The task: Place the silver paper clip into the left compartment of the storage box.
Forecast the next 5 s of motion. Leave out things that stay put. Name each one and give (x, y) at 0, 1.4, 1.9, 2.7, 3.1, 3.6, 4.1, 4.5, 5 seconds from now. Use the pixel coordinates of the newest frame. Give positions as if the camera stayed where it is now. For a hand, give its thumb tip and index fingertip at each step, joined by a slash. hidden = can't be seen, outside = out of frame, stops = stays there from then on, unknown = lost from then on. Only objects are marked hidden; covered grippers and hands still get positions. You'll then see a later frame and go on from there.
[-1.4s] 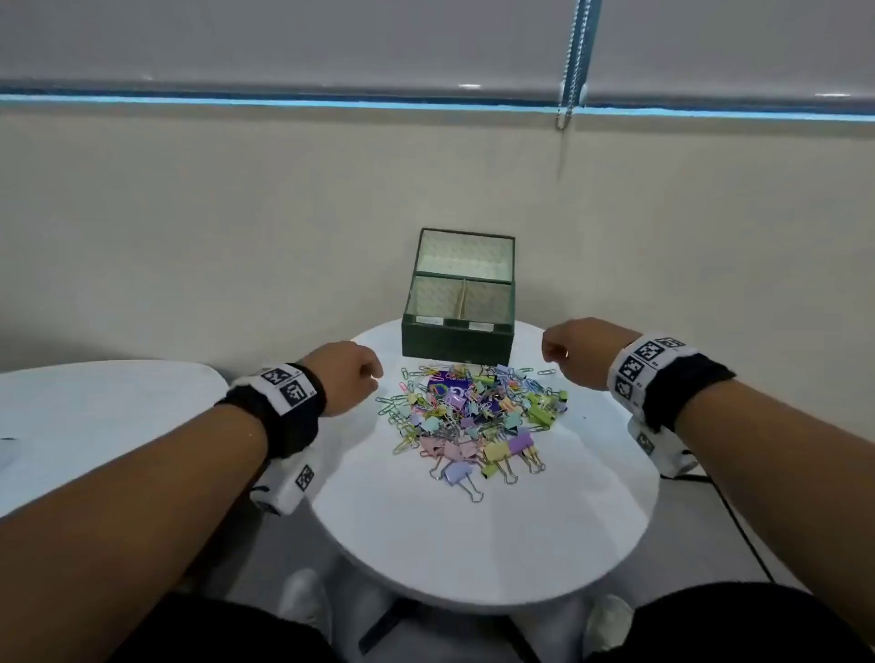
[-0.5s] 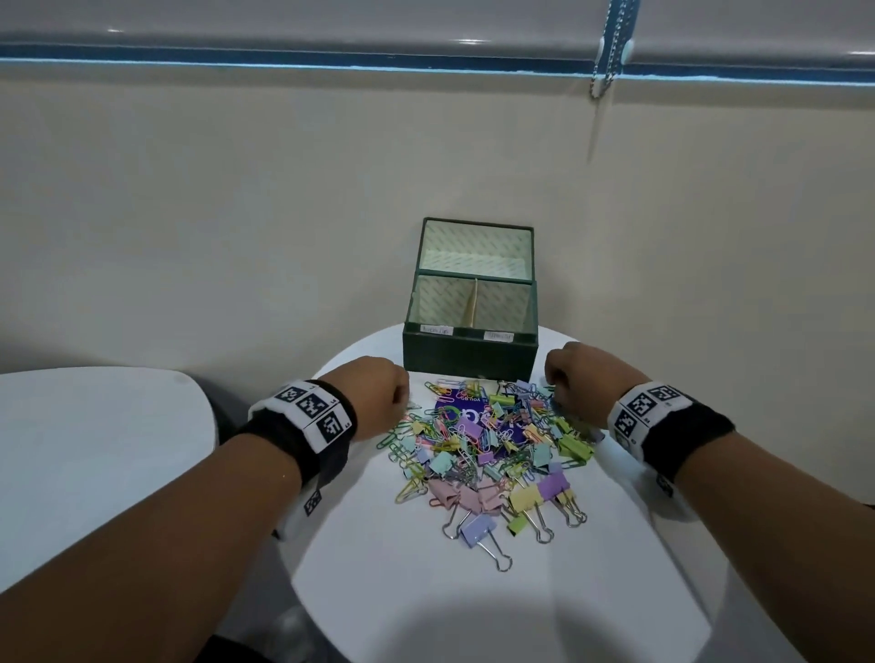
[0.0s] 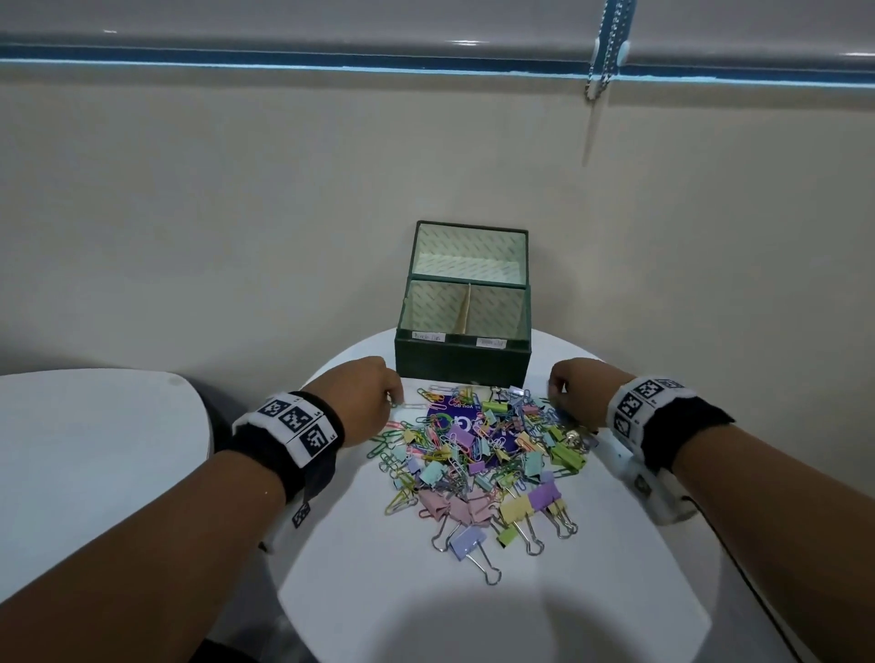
small yellow binder clip: hidden hidden hidden hidden hidden (393, 434) (410, 399) (425, 370) (444, 333)
left hand: (380, 393)/(405, 401) (390, 411)/(413, 412) (412, 395)/(430, 401) (501, 315)/(507, 315) (407, 381)/(421, 379) (379, 429)/(393, 425) (356, 392)/(380, 403) (393, 448)/(386, 444) (434, 344)/(422, 352)
right hand: (559, 388)/(557, 399) (526, 312)/(511, 307) (503, 309)/(491, 277) (580, 404)/(559, 404) (584, 420)/(571, 416) (563, 374)/(563, 379) (558, 385)/(575, 392) (573, 415)/(568, 423) (536, 327)/(539, 331)

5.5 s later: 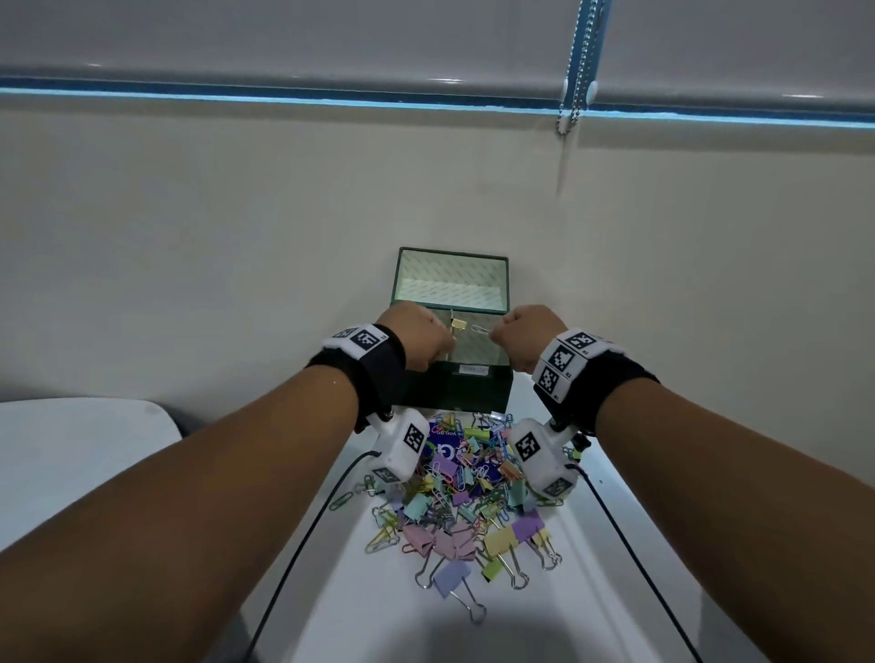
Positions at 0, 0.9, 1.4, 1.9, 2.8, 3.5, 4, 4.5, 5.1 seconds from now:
left hand: (452, 341)/(447, 345) (373, 474)/(364, 444) (362, 473)/(380, 472) (360, 432)/(365, 448) (380, 438)/(378, 444) (379, 435)/(374, 441) (389, 434)/(384, 442) (448, 337)/(441, 352) (474, 321)/(473, 324)
right hand: (495, 333)/(496, 335) (564, 421)/(543, 427) (548, 440)/(542, 445) (562, 390)/(546, 391) (539, 399)/(539, 407) (534, 419)/(548, 412) (517, 435)/(528, 433) (507, 335)/(509, 344) (512, 334)/(491, 321)

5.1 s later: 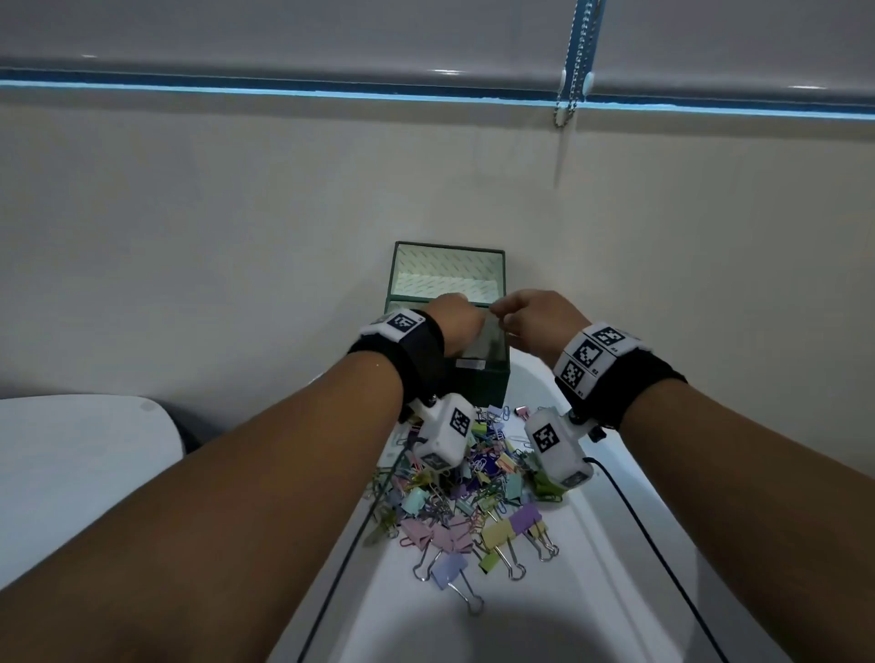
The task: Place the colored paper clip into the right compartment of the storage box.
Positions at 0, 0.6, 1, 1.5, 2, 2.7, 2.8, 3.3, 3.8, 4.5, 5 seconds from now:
left hand: (470, 317)/(470, 319) (365, 479)/(380, 449) (381, 466)/(402, 458) (358, 429)/(387, 416) (409, 452)/(401, 437) (391, 421)/(388, 424) (391, 416)/(388, 420) (391, 400)/(389, 406) (449, 333)/(444, 338) (434, 353)/(444, 349) (410, 421)/(415, 420)
right hand: (509, 329)/(488, 316) (552, 440)/(550, 432) (533, 439)/(527, 430) (537, 440)/(528, 436) (540, 434)/(539, 443) (446, 423)/(439, 422) (443, 423)/(443, 426) (480, 339)/(470, 331) (557, 402)/(533, 407) (524, 414)/(515, 425) (531, 423)/(529, 426)

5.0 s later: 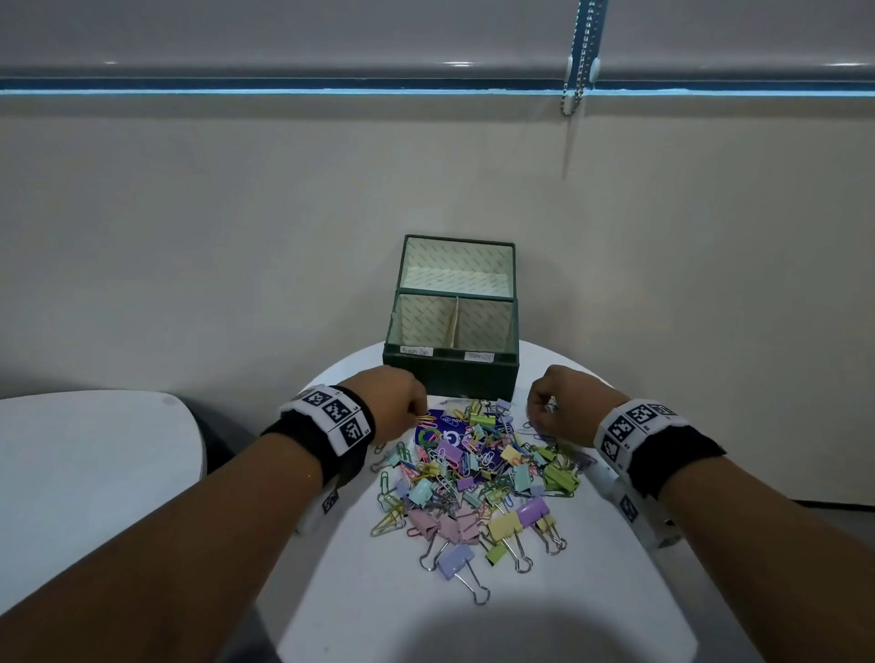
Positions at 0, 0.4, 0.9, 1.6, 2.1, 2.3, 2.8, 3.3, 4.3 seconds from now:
left hand: (418, 413)/(423, 412) (422, 392)/(429, 399) (418, 402)/(431, 410) (426, 408)/(422, 415) (456, 339)/(451, 343) (477, 332)/(472, 335) (478, 350)/(489, 345) (440, 418)/(447, 423) (439, 426)/(463, 415)
right hand: (540, 415)/(537, 418) (539, 411)/(538, 416) (543, 433)/(536, 435) (490, 326)/(480, 324) (531, 423)/(530, 431) (520, 427)/(539, 432) (536, 397)/(525, 398) (532, 398)/(503, 399) (522, 408)/(508, 413)

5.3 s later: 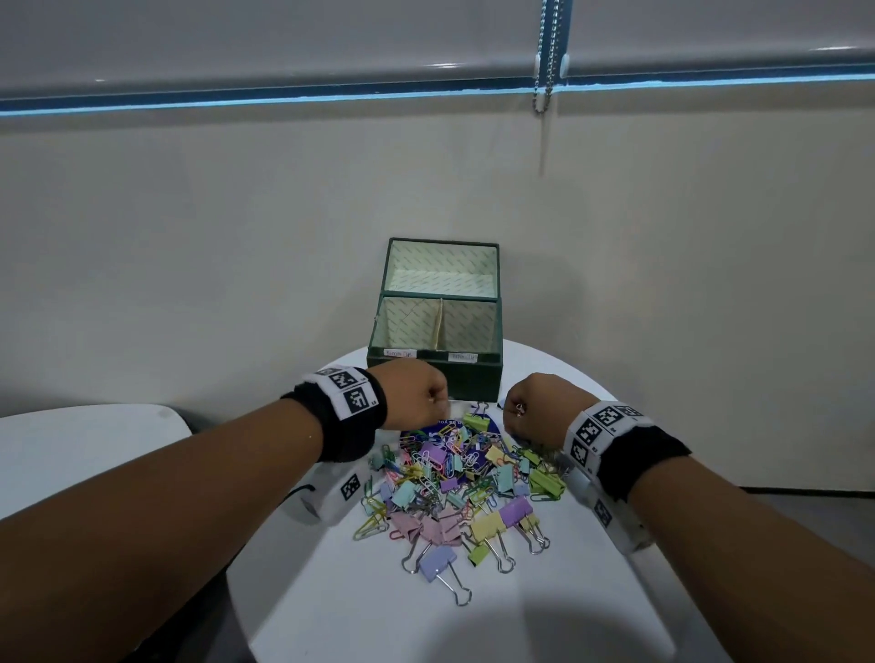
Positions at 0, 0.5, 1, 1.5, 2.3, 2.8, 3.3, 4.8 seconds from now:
left hand: (446, 407)/(438, 416) (443, 425)/(442, 427) (443, 423)/(441, 426) (454, 320)/(463, 311) (436, 319)/(463, 290) (360, 461)/(379, 417) (364, 455)/(377, 440) (372, 450)/(379, 458)
right hand: (514, 419)/(519, 436) (504, 426)/(499, 432) (508, 410)/(510, 412) (507, 396)/(512, 398) (518, 378)/(519, 384) (469, 333)/(467, 320) (417, 435)/(401, 436) (490, 314)/(472, 309)

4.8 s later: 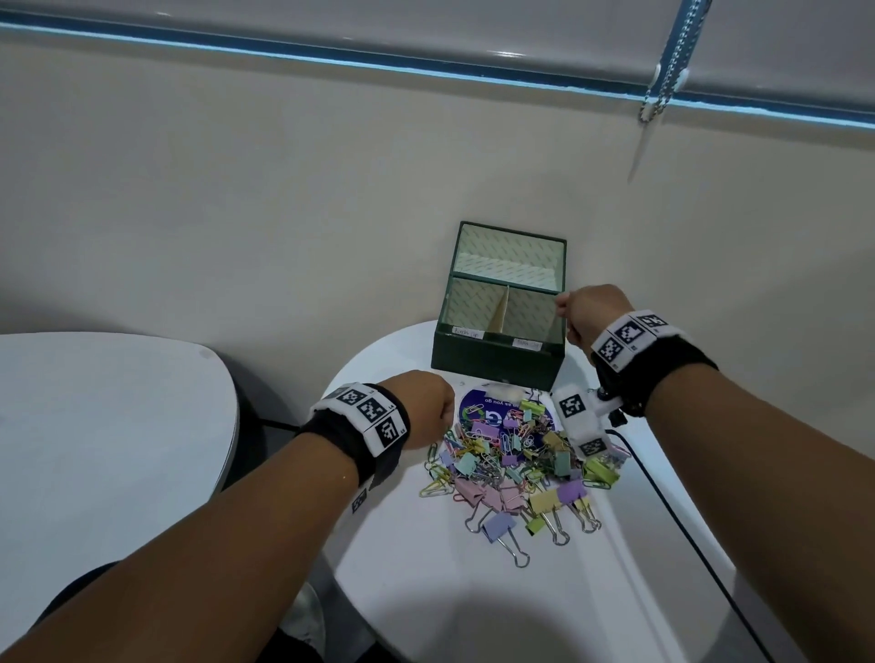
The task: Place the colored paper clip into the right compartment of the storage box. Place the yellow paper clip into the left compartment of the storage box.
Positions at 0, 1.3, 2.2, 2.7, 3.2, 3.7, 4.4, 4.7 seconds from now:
left hand: (441, 415)/(444, 424) (474, 377)/(470, 375) (535, 321)/(542, 308) (462, 438)/(477, 420) (439, 461)/(453, 431) (448, 429)/(438, 411) (450, 400)/(451, 407) (444, 398)/(450, 406)
right hand: (565, 307)/(547, 300) (534, 437)/(532, 431) (532, 440)/(528, 435) (519, 449)/(511, 431) (508, 449)/(497, 436) (507, 442)/(510, 442) (540, 404)/(536, 416) (503, 440)/(507, 440)

